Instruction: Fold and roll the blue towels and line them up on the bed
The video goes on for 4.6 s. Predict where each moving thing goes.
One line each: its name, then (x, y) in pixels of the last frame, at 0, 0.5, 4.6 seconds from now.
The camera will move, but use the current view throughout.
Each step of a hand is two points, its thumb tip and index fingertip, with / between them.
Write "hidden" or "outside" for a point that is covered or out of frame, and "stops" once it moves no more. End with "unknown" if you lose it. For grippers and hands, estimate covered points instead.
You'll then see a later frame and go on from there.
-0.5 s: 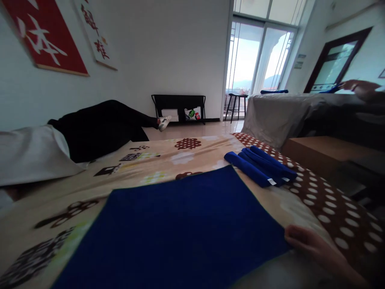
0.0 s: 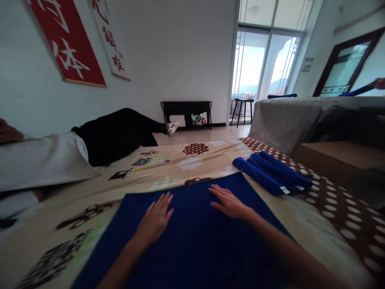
blue towel with green edging: (189, 233) (198, 219) (202, 199)
left hand: (175, 212)/(174, 199) (138, 208)/(140, 197) (107, 132)/(108, 131)
right hand: (212, 207)/(211, 192) (239, 184)/(237, 177) (278, 124)/(272, 129)

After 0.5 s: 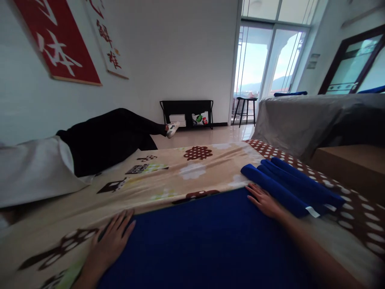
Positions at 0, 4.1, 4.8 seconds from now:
blue towel with green edging: (202, 241) (219, 261) (207, 246)
left hand: (129, 227)/(132, 212) (43, 153)/(60, 146) outside
right hand: (249, 196)/(246, 186) (329, 132)/(313, 138) (308, 227)/(299, 215)

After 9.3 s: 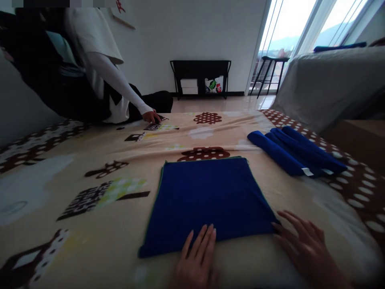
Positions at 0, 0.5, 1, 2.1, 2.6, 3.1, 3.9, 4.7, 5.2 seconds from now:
blue towel with green edging: (209, 201) (202, 197) (208, 196) (207, 195) (207, 193) (207, 193) (207, 185) stops
right hand: (276, 236)/(270, 223) (272, 240)/(258, 221) (275, 215)/(272, 219) (268, 220)/(263, 215) (237, 235)/(223, 220) (240, 231)/(231, 208) (251, 197)/(245, 191) (245, 204)/(239, 185) (265, 193)/(257, 191)

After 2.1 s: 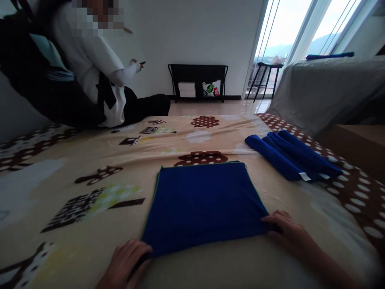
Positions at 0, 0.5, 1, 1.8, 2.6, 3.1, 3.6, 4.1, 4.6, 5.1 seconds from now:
blue towel with green edging: (205, 203) (205, 201) (205, 201) (205, 193) (204, 192) (204, 191) (203, 202) stops
left hand: (146, 257)/(150, 248) (192, 256)/(202, 237) (192, 245)/(198, 222) (165, 219)/(170, 210) (176, 225)/(177, 202) (147, 223)/(156, 215) (195, 234)/(203, 215) (199, 220)/(202, 201) (181, 186)/(182, 178) (164, 176)/(162, 178)
right hand: (268, 230)/(263, 224) (236, 247)/(221, 230) (239, 242)/(230, 218) (250, 205)/(244, 198) (244, 213)/(237, 192) (264, 201)/(256, 198) (229, 235)/(218, 213) (222, 222)/(217, 200) (231, 186)/(227, 179) (243, 173)/(243, 175)

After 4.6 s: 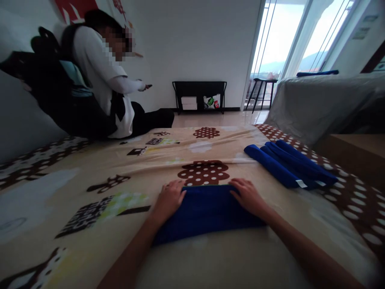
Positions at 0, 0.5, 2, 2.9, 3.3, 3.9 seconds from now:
blue towel with green edging: (208, 211) (206, 211) (208, 214) (206, 204) (204, 200) (205, 193)
left hand: (185, 193)/(186, 186) (169, 185)/(168, 186) (197, 239)/(205, 218) (188, 217)/(198, 199) (170, 213)/(178, 200) (179, 205)/(185, 189)
right hand: (232, 193)/(229, 186) (244, 180)/(244, 183) (234, 235)/(223, 215) (234, 209)/(222, 196) (246, 203)/(237, 192) (240, 201)/(231, 184)

